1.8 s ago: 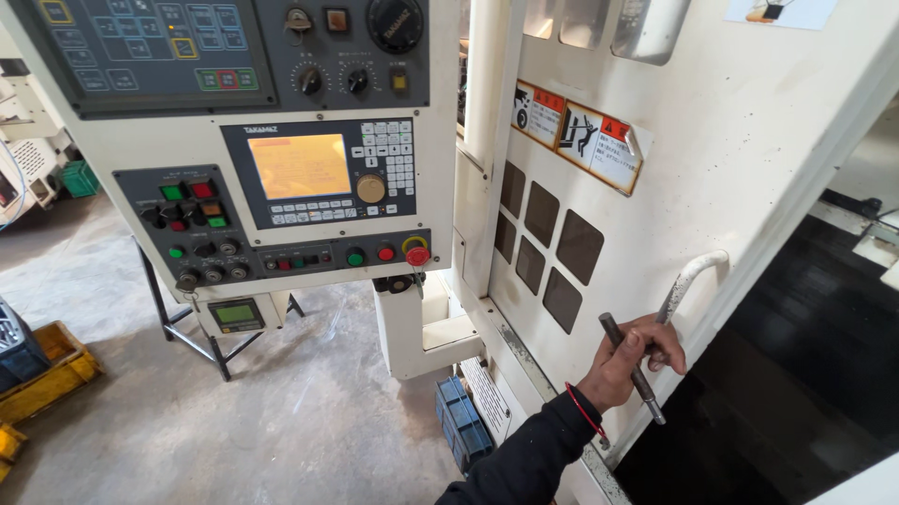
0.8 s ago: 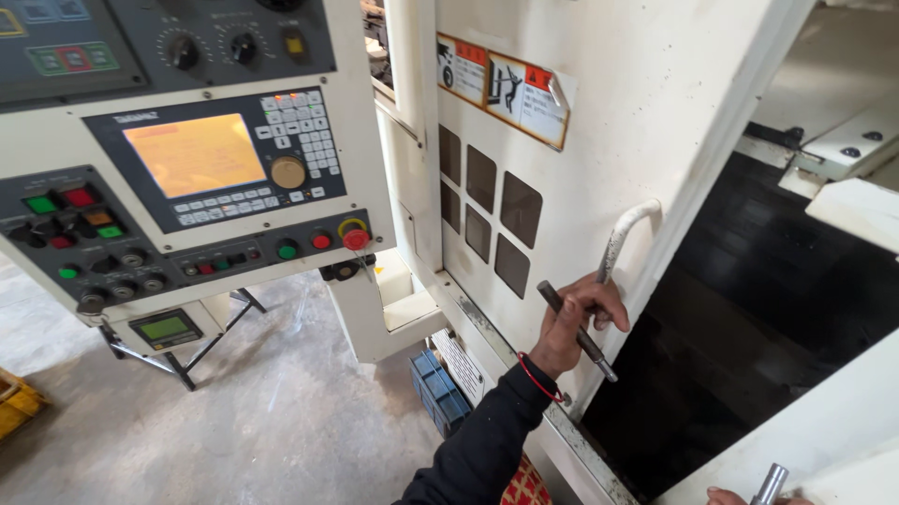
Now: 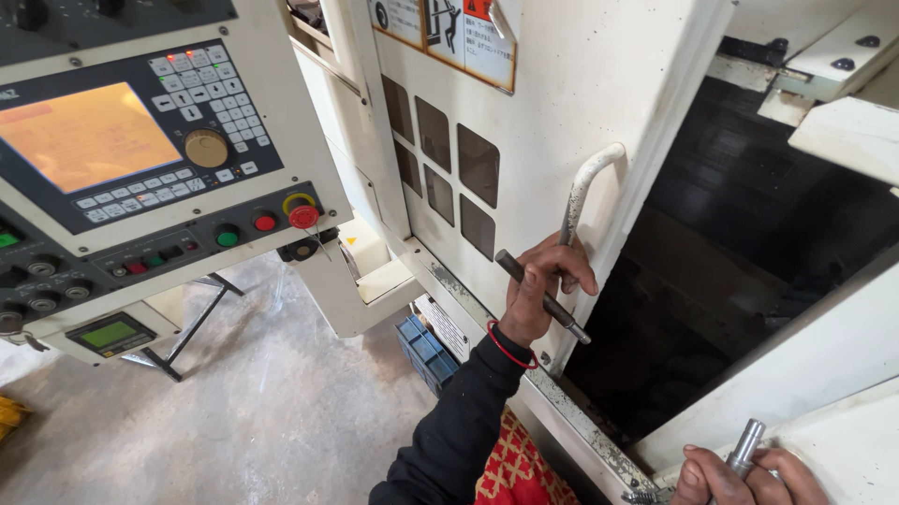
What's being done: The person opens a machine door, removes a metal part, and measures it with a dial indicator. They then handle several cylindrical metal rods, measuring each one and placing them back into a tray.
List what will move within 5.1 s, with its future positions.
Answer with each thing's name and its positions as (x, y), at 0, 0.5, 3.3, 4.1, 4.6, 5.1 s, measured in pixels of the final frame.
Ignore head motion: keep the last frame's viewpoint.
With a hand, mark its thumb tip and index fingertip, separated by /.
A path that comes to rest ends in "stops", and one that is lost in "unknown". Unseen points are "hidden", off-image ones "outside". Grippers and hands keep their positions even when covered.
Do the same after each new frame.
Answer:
white sliding machine door with warning labels: (513, 154) (522, 152) (515, 194) (520, 185) (506, 175) (477, 162)
white sliding machine door with handle and latch: (836, 456) (862, 471) outside outside outside outside
dark steel rod with one machined end: (544, 297) (544, 295) hidden (552, 263) (546, 261) (509, 231)
dark steel rod with one machined end: (739, 460) (727, 481) (713, 489) (711, 478) (711, 483) (716, 486)
left hand: (523, 269)/(587, 288) (526, 269)/(588, 289) outside (582, 252)/(596, 260) (576, 237)/(575, 247) (535, 210)/(541, 225)
right hand: (696, 459)/(703, 456) (689, 456)/(692, 457) (683, 448)/(685, 444) (677, 438)/(684, 433) (680, 436)/(686, 436) (687, 436)/(687, 436)

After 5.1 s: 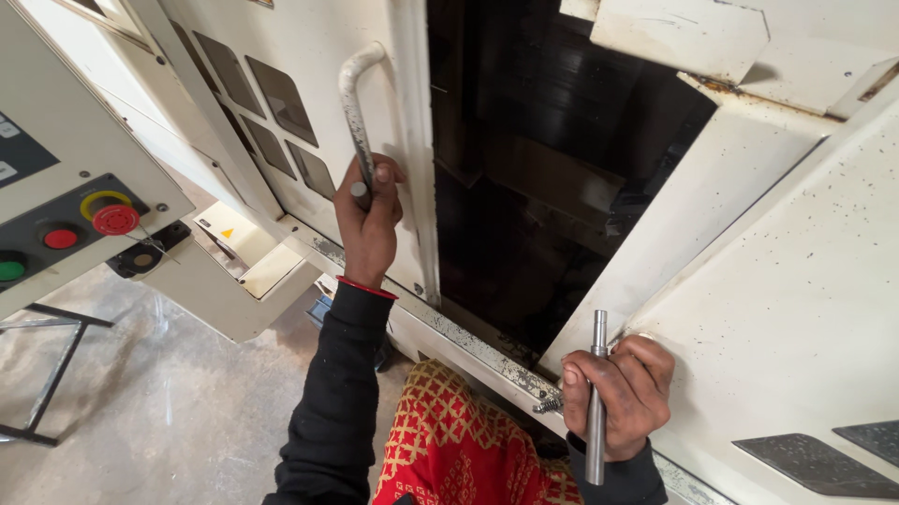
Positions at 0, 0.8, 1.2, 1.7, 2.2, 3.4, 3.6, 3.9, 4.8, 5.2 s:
white sliding machine door with warning labels: (316, 119) (298, 113) (297, 114) (300, 116) (303, 116) (304, 121) (305, 121) (309, 120) stops
white sliding machine door with handle and latch: (794, 344) (793, 351) (791, 350) (787, 356) (782, 357) (776, 356) (777, 360) (781, 362) stops
left hand: (384, 164)/(398, 180) (353, 150)/(371, 158) (354, 151)/(372, 158) (356, 152)/(372, 158) stops

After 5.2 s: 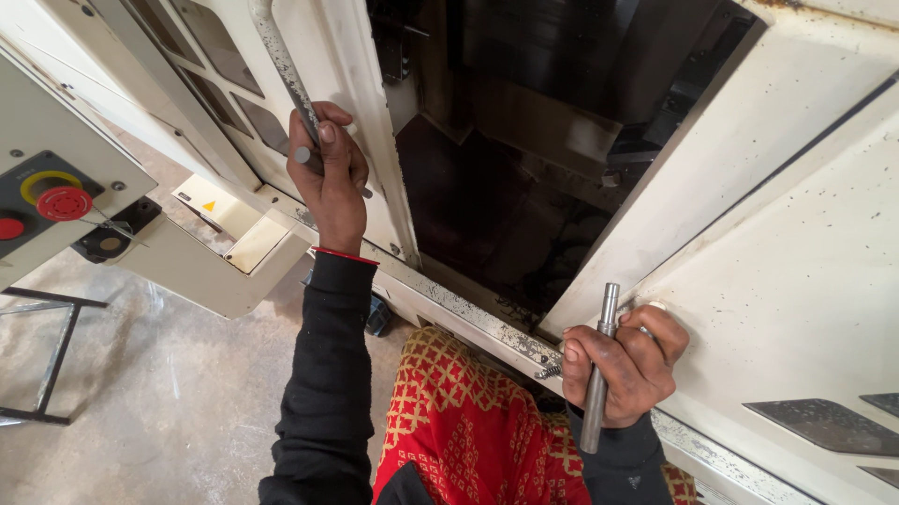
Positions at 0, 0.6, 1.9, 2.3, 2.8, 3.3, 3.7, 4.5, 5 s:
white sliding machine door with warning labels: (270, 87) (274, 86) (264, 101) (267, 92) (238, 74) (194, 56) (159, 21) stops
white sliding machine door with handle and latch: (794, 309) (799, 311) (788, 308) (809, 311) outside outside hidden hidden hidden
dark steel rod with one machined end: (330, 171) (332, 171) (331, 171) (334, 169) (287, 114) (221, 107) (278, 147) (445, 123) (384, 236)
dark steel rod with one machined end: (600, 368) (609, 367) (590, 370) (608, 398) (803, 488) hidden hidden (508, 269) (470, 263)
shiny machined steel shaft: (414, 31) (414, 31) (414, 31) (414, 31) (414, 31) (414, 31) (414, 31) (419, 110) (386, 218)
left hand: (325, 118)/(344, 123) (325, 120)/(344, 124) (328, 120)/(347, 122) (335, 121)/(354, 126) (301, 87)/(312, 99) (199, 52)/(211, 56) (287, 141)/(276, 112) (474, 130)/(491, 129) (394, 239)/(403, 217)
right hand: (564, 333)/(570, 330) (564, 334)/(573, 329) (579, 323)/(584, 320) (581, 323)/(587, 324) (748, 390)/(749, 395) outside (597, 367)/(603, 345) (511, 323)/(517, 280) (485, 302)/(499, 269)

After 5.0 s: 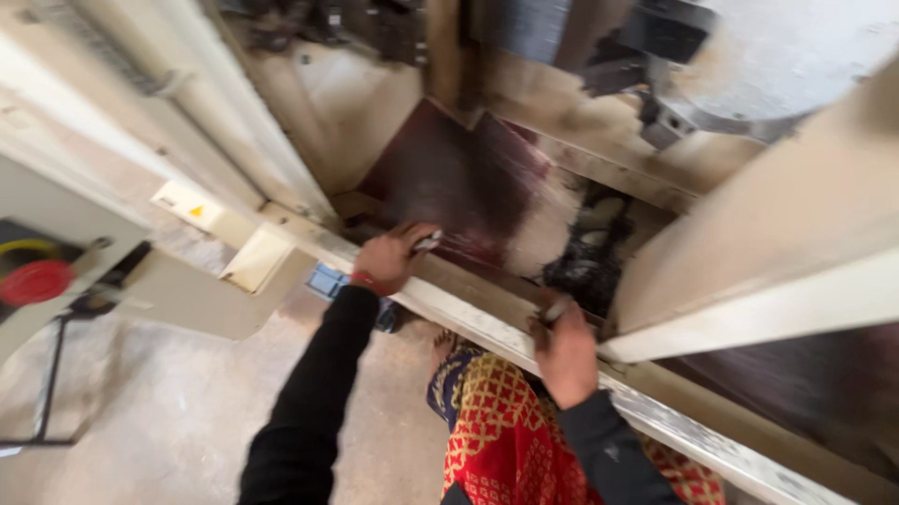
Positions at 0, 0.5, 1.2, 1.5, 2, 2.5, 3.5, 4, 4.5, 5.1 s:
dark steel rod with one machined end: (414, 248) (441, 250) (450, 247) (447, 238) (452, 240) (437, 240) (562, 350) (796, 430) (809, 445) (823, 421)
dark steel rod with one machined end: (549, 317) outside outside outside outside outside (436, 9) hidden hidden hidden
shiny machined steel shaft: (426, 240) (436, 233) (440, 220) (434, 208) (440, 211) (432, 215) (595, 374) outside outside (780, 382)
shiny machined steel shaft: outside outside outside outside outside outside outside outside outside (781, 375)
left hand: (425, 251)/(434, 226) (443, 256)/(454, 221) (451, 248)/(460, 213) (449, 236)/(453, 197) (449, 237)/(455, 201) (439, 241)/(446, 205) (601, 368)/(588, 335) outside outside (755, 367)/(747, 369)
right hand: (530, 319)/(546, 284) (524, 15)/(567, 21) (459, 4)/outside unknown

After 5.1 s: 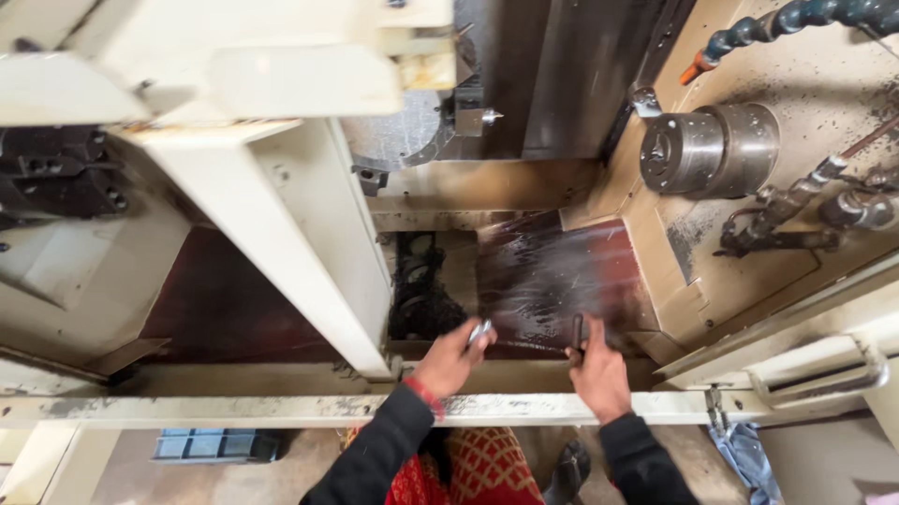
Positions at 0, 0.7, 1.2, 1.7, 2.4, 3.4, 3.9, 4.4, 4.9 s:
white sliding machine door with handle and latch: (815, 351) (815, 351) (815, 351) (815, 351) (815, 351) (815, 351) (815, 351) (815, 351) (668, 366)
dark steel rod with one machined end: (577, 339) (639, 170) (617, 177) (625, 169) (637, 156) stops
shiny machined steel shaft: (473, 337) (462, 389) (467, 393) (468, 384) (472, 385) (462, 391) (460, 389) (466, 368) (464, 361)
shiny machined steel shaft: (482, 330) (466, 379) (471, 382) (472, 375) (475, 376) (466, 381) (462, 380) (468, 361) (466, 357)
left hand: (488, 330)/(491, 334) (463, 393)/(460, 376) (469, 397)/(465, 379) (468, 389)/(466, 370) (470, 391)/(466, 373) (463, 399)/(455, 379) (461, 393)/(453, 380) (467, 374)/(461, 358) (468, 367)/(463, 352)
right hand: (574, 349)/(582, 314) (617, 179)/(587, 161) (638, 185)/(600, 172) unknown

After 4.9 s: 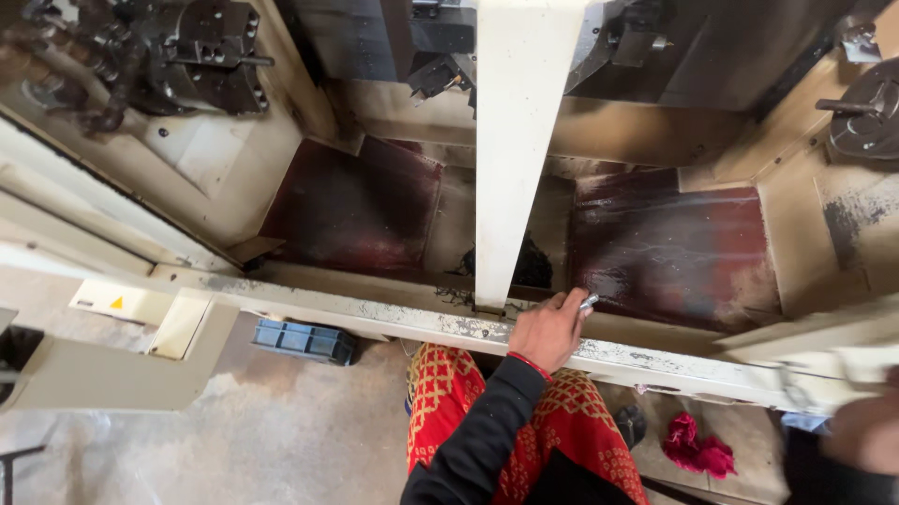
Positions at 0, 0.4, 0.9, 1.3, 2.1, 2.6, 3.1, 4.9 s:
white sliding machine door with warning labels: (98, 203) (98, 203) (98, 203) (98, 203) (95, 165) (196, 165) (340, 169) (341, 172)
white sliding machine door with handle and latch: (836, 358) (665, 309) (536, 272) (553, 258) (606, 234) (620, 226) (616, 236) (526, 280)
shiny machined steel shaft: (583, 304) (453, 317) (28, 458) outside (88, 190) (263, 227) (471, 265) outside
shiny machined steel shaft: (590, 300) (457, 310) (27, 445) outside (93, 183) (268, 217) (483, 254) outside
left hand: (587, 310)/(584, 296) (461, 320)/(466, 310) outside outside (104, 172)/(54, 147) (294, 229)/(271, 182) (489, 268)/(488, 205) outside
right hand: (867, 360)/(862, 369) (667, 308)/(670, 308) (536, 287)/(542, 285) (545, 283)/(557, 283) (511, 285)/(514, 275) (504, 281)/(506, 273) (503, 289)/(505, 272) (511, 268)/(525, 249)

